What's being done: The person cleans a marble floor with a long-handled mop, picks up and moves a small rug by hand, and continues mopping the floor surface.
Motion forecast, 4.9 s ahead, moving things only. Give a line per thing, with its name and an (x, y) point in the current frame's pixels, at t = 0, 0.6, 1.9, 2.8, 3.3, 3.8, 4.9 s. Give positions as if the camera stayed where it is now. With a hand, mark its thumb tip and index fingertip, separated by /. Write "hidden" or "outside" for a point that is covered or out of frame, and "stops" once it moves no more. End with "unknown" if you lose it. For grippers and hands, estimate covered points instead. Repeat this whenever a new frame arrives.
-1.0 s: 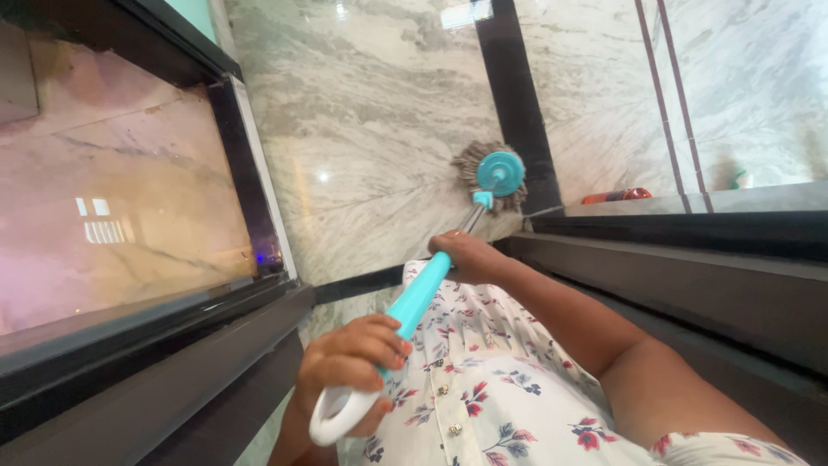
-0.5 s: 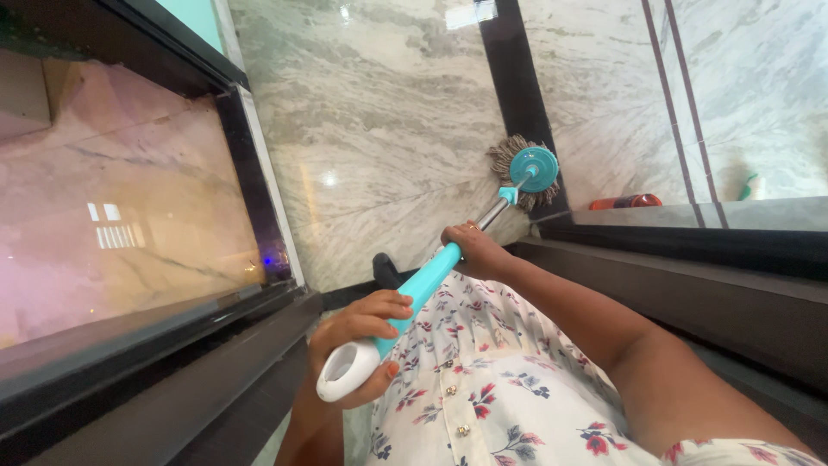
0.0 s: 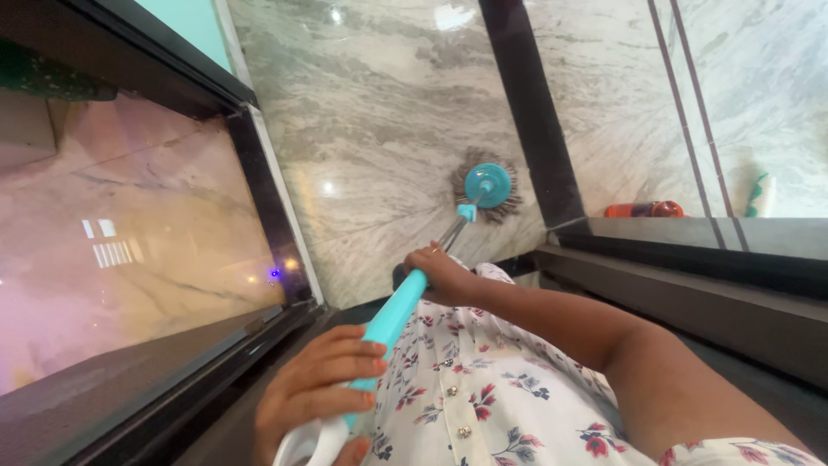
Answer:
turquoise long-handled spin mop: (417, 280) (289, 300) (416, 132) (491, 94) (554, 86) (562, 36) (362, 45)
left hand: (375, 434)/(370, 401) (283, 440)/(289, 426) (428, 199)/(405, 134) (486, 140)/(483, 111) (546, 133)/(561, 101) (558, 92)/outside (409, 91)/(407, 32)
right hand: (414, 294)/(409, 274) (302, 321)/(287, 303) (412, 167)/(403, 152) (515, 108)/(532, 82) (545, 95)/(568, 70) (529, 66)/(552, 30) (370, 89)/(365, 70)

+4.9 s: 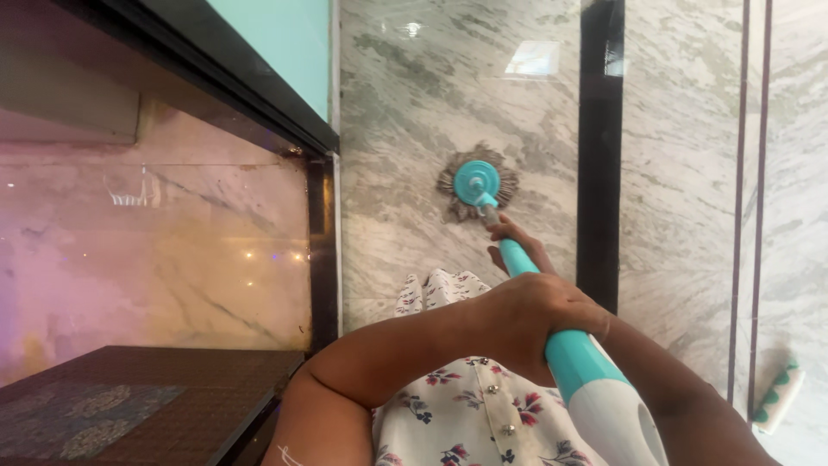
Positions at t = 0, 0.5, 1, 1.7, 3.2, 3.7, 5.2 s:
turquoise long-handled spin mop: (511, 249) (426, 229) (411, 220) (534, 171) (676, 115) (655, 128) (467, 68)
left hand: (572, 375)/(595, 338) (524, 316)/(525, 277) (510, 322)/(490, 296) (628, 279)/(614, 246) (631, 177)/(663, 114) (644, 166)/(639, 157) (468, 109)/(460, 99)
right hand: (487, 251)/(489, 235) (418, 239)/(403, 217) (400, 236)/(395, 227) (498, 200)/(497, 188) (655, 171)/(681, 130) (643, 163)/(672, 129) (513, 68)/(517, 35)

